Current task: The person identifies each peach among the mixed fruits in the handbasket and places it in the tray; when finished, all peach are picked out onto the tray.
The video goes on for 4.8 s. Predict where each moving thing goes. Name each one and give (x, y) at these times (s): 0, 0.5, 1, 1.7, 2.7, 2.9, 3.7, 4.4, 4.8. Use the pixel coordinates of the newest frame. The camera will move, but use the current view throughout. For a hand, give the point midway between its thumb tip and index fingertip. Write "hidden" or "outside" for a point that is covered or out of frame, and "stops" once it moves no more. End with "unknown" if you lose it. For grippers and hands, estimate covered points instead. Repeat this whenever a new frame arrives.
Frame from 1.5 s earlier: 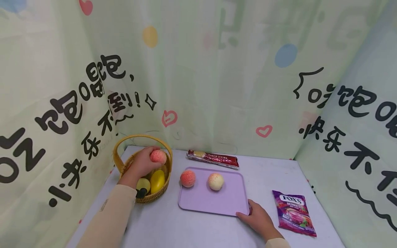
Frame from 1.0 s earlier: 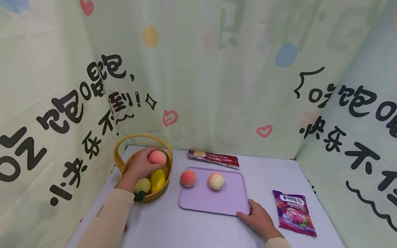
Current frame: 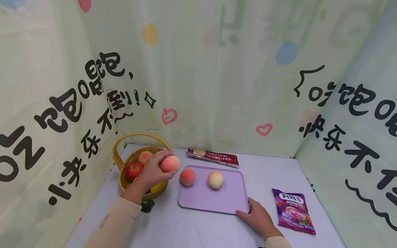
pink peach: (170, 165) (182, 177) (187, 184) (189, 191) (192, 194) stops
left hand: (181, 163) (193, 175) (198, 180) (199, 187) (202, 190) (203, 190) (201, 190) stops

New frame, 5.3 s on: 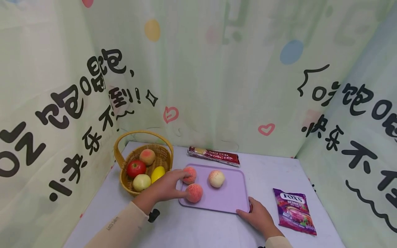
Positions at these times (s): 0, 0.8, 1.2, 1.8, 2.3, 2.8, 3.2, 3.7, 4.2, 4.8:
left hand: (196, 183) (180, 164) (174, 160) (168, 153) (163, 148) (160, 148) (158, 150) (157, 155) (161, 154) (163, 159)

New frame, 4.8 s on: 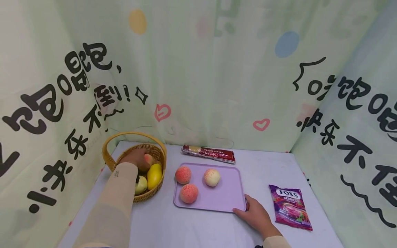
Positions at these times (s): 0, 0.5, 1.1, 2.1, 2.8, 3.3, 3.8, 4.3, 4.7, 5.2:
yellow peach with red blush: (147, 161) (147, 161) (149, 159) (151, 156) (152, 163) (156, 169) (163, 172) (178, 175) (187, 177) (195, 181)
left hand: (156, 160) (155, 159) (159, 156) (159, 153) (160, 159) (164, 165) (171, 167) (185, 171) (196, 173) (203, 176)

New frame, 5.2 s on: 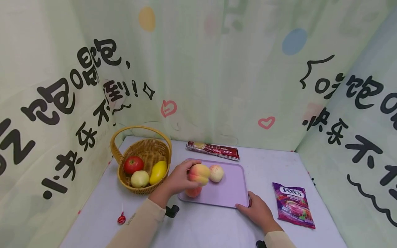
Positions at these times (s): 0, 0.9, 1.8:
yellow peach with red blush: (199, 175) (211, 182) (214, 187)
left hand: (207, 171) (218, 180) (221, 188)

